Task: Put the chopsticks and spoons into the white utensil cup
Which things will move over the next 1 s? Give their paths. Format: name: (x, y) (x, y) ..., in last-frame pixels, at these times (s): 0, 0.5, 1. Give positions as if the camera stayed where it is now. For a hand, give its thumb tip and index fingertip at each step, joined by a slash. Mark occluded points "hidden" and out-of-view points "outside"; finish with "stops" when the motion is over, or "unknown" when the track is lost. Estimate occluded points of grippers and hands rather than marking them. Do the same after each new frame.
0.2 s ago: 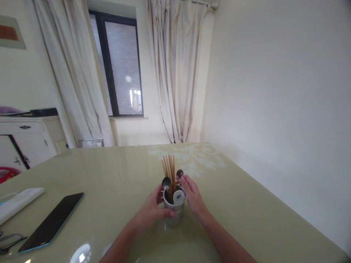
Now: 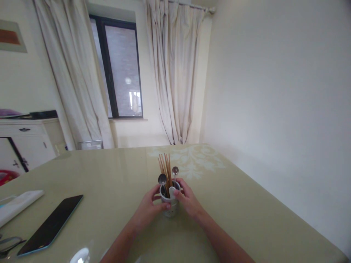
white utensil cup: (170, 202) (182, 187) (209, 178)
larger metal spoon: (163, 182) (179, 169) (207, 161)
smaller metal spoon: (175, 174) (190, 166) (219, 163)
left hand: (172, 204)/(170, 184) (169, 200)/(164, 184) (167, 198)/(164, 186)
right hand: (173, 190)/(170, 181) (178, 184)/(183, 174) (204, 171)/(213, 168)

